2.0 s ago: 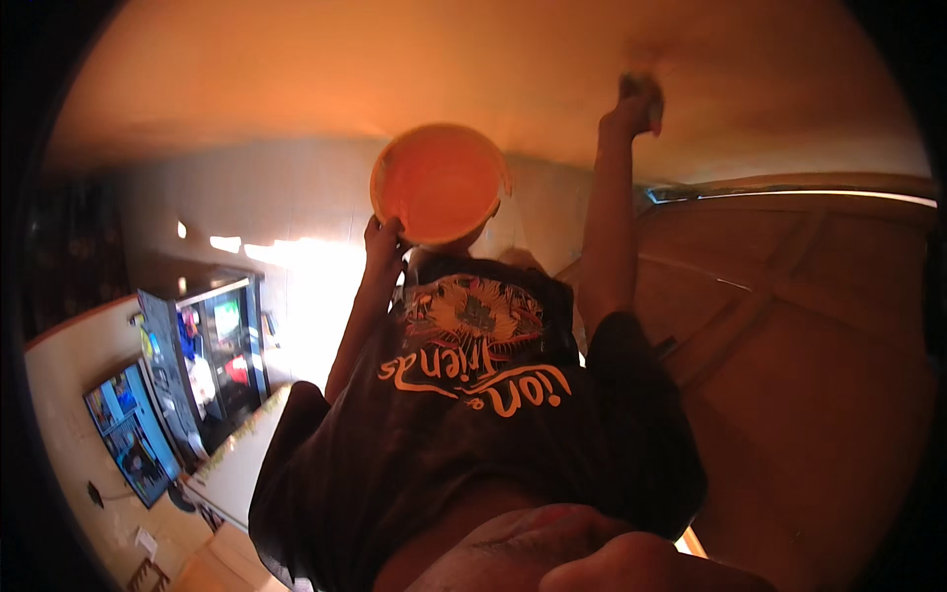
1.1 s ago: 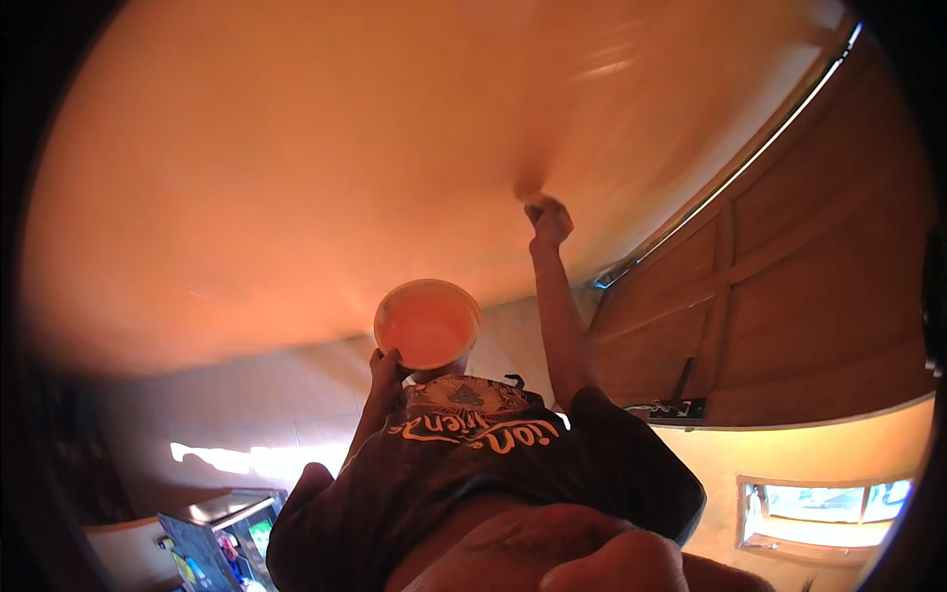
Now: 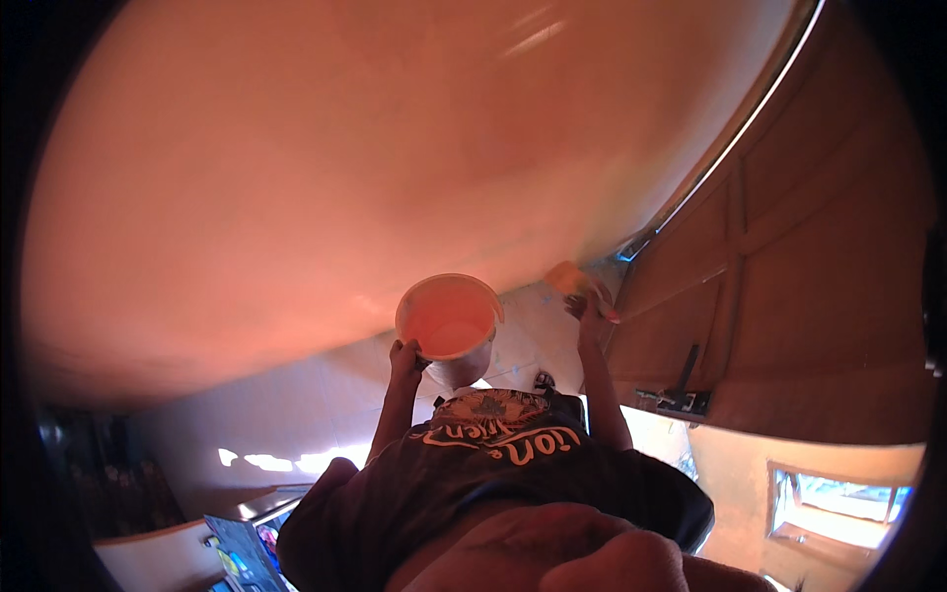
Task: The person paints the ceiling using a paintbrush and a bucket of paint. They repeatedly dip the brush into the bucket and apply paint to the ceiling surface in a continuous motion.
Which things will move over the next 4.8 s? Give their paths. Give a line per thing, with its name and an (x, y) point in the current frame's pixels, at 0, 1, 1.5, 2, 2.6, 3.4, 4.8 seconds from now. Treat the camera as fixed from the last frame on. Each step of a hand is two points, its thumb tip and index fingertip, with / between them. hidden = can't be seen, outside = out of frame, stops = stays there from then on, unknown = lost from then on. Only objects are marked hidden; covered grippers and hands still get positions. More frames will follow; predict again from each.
orange paint bucket: (448, 317) (556, 345) (548, 346) (525, 353) (518, 352) (508, 341) (499, 356)
paintbrush with red-tipped handle: (580, 289) (558, 343) (549, 339) (524, 345) (522, 333) (546, 316) (558, 338)
left hand: (417, 341)/(413, 336) (528, 364)/(523, 360) (523, 365)/(517, 360) (502, 373)/(497, 372) (495, 374)/(489, 372) (483, 368)/(478, 365) (475, 390)/(467, 384)
right hand: (592, 288)/(592, 281) (551, 337)/(561, 340) (545, 337)/(552, 344) (521, 347)/(527, 345) (520, 338)/(527, 338) (541, 314)/(542, 312) (560, 338)/(559, 332)

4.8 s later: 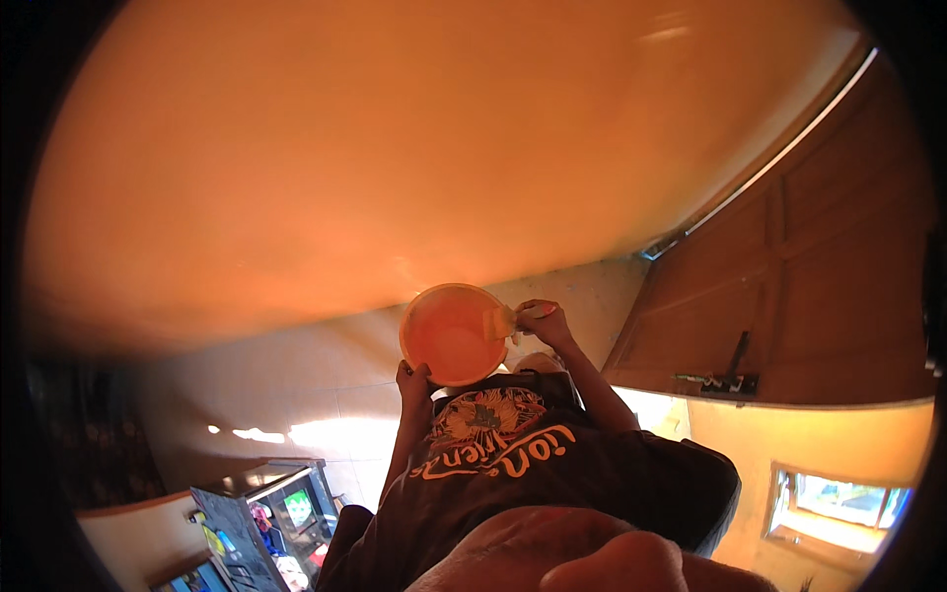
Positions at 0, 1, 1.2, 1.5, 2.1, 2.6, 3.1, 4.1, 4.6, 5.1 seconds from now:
orange paint bucket: (454, 334) (431, 346) (427, 337) (424, 337) (423, 326) (422, 320) (433, 323) (447, 290) stops
paintbrush with red-tipped handle: (516, 318) (502, 323) (501, 311) (506, 263) (492, 10) (489, 125) outside (587, 202) hidden (624, 199)
left hand: (429, 368)/(423, 362) (405, 383)/(399, 376) (402, 375)/(395, 369) (397, 376)/(391, 370) (397, 369)/(390, 360) (395, 359)/(389, 357) (399, 349)/(394, 350) (412, 318)/(410, 318) stops
right hand: (518, 318)/(518, 312) (506, 315)/(505, 314) (504, 310)/(504, 307) (521, 259)/(519, 253) (507, 27)/outside (506, 135)/(486, 122) (530, 17)/outside (601, 225)/(587, 215) unknown

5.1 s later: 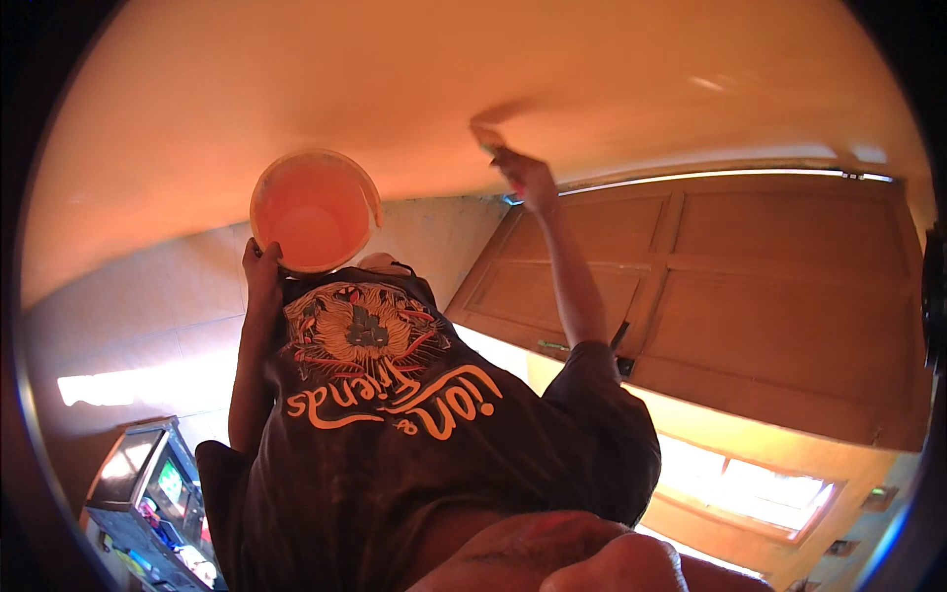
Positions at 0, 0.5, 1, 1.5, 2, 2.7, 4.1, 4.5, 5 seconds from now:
orange paint bucket: (314, 212) (312, 215) (296, 217) (266, 228) (266, 225) (274, 209) (379, 247) (363, 263) (365, 275)
paintbrush with red-tipped handle: (499, 152) (793, 78) (506, 93) (672, 34) (468, 73) (445, 97) (361, 251) (343, 255) (345, 266)
left hand: (276, 243)/(273, 239) (277, 251)/(270, 241) (267, 258)/(260, 251) (243, 274)/(236, 266) (246, 271)/(236, 261) (247, 252)/(240, 243) (344, 264)/(338, 257) (326, 282)/(322, 274) (324, 296)/(321, 282)
right hand: (512, 161)/(504, 153) (781, 70)/(787, 59) (518, 112)/(509, 110) outside (473, 90)/(465, 86) (438, 111)/(433, 103) (360, 249)/(366, 250) (341, 258)/(349, 256) (343, 268)/(351, 264)

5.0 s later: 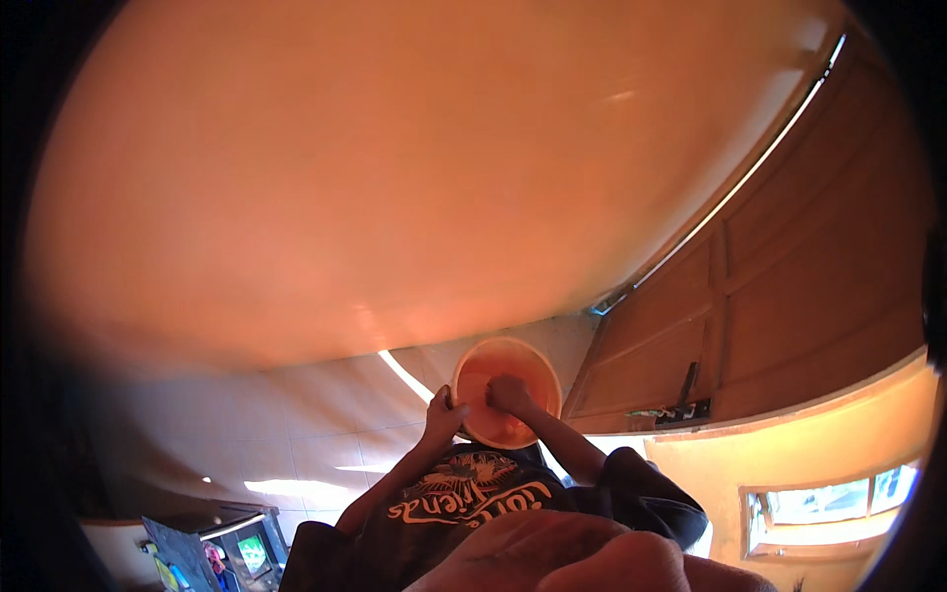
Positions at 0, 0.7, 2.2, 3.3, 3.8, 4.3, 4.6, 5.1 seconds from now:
orange paint bucket: (506, 392) (502, 397) (543, 389) (532, 376) (487, 363) (445, 353) (444, 352) (437, 333)
paintbrush with red-tipped handle: (490, 397) (490, 407) (557, 417) (545, 415) (508, 394) (461, 358) (478, 365) (493, 335)
left hand: (466, 408)/(465, 398) (463, 412)/(462, 404) (511, 408)/(505, 402) (499, 394)/(492, 388) (459, 377)/(453, 371) (413, 365)/(411, 357) (406, 369)/(406, 360) (402, 357)/(400, 348)
right hand: (487, 397)/(495, 396) (491, 409)/(500, 410) (551, 406)/(555, 414) (542, 394)/(551, 400) (499, 375)/(507, 379) (460, 353)/(460, 353) (468, 362)/(478, 363) (490, 331)/(494, 335)

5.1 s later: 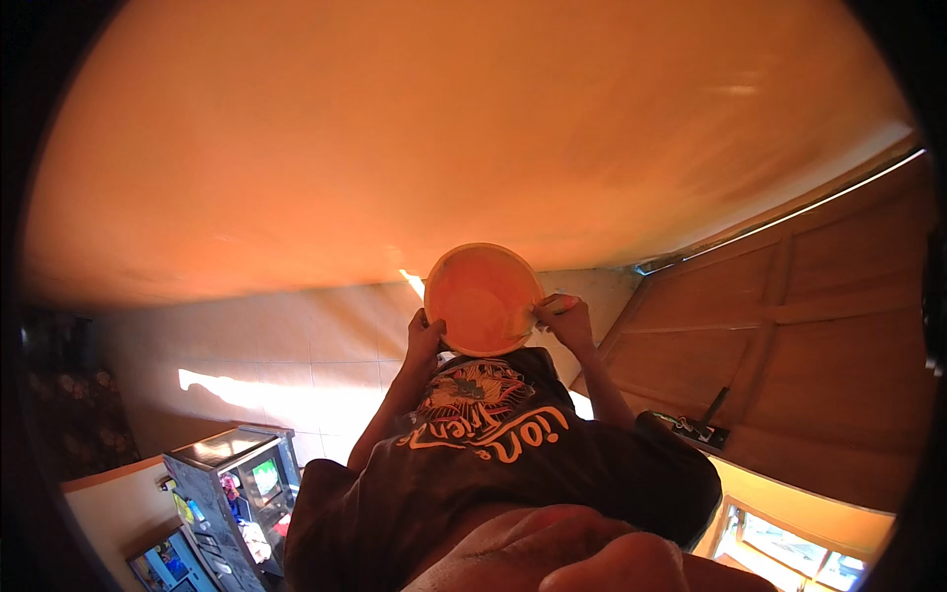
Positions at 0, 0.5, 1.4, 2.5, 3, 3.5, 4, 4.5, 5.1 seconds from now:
orange paint bucket: (482, 299) (486, 287) (462, 292) (460, 291) (464, 291) (461, 296) (458, 295) (459, 291) (452, 288)
paintbrush with red-tipped handle: (540, 312) (567, 275) (574, 202) (656, 74) (621, 108) (605, 90) (589, 73) outside hidden
left hand: (445, 321)/(443, 309) (452, 316)/(448, 306) (425, 316)/(422, 307) (425, 319)/(420, 314) (431, 318)/(424, 314) (428, 319)/(422, 314) stops
right hand: (537, 309)/(541, 311) (580, 275)/(580, 269) (590, 216)/(579, 204) (657, 87)/(644, 67) (622, 131)/(611, 105) unknown

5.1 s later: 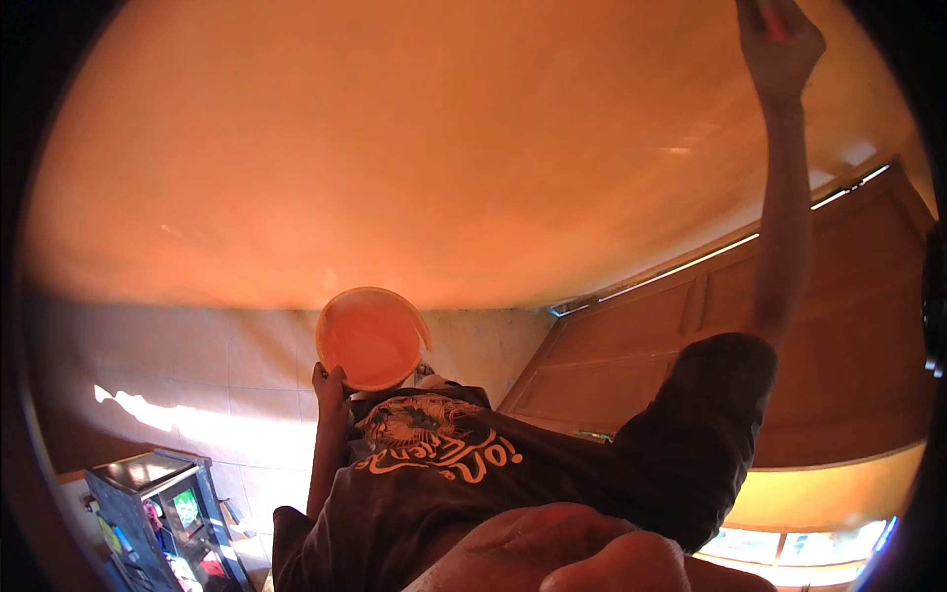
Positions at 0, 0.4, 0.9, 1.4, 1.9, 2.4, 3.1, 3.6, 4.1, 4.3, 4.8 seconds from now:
orange paint bucket: (370, 339) (367, 337) (367, 336) (367, 339) (366, 338) (366, 337) (370, 339) (367, 346) (381, 359) (378, 361) (371, 373)
paintbrush with red-tipped handle: (769, 15) (556, 153) (559, 130) (672, 13) outside (599, 35) (698, 11) (512, 193) (574, 117) (481, 221) outside
left hand: (342, 370)/(334, 367) (342, 369)/(336, 362) (340, 368)/(334, 366) (338, 371)/(332, 368) (337, 368)/(332, 365) (339, 367)/(333, 361) (335, 368)/(329, 366) (347, 384)/(340, 380) (362, 396)/(352, 393) (362, 399)/(351, 396) (365, 422)/(355, 421)
right hand: outside (574, 167)/(567, 156) (564, 132)/(558, 125) (652, 22)/(646, 14) outside (604, 44)/(596, 35) (671, 19)/(665, 6) (529, 201)/(521, 198) (569, 138)/(569, 126) (493, 229)/(490, 226) (609, 31)/(606, 15)

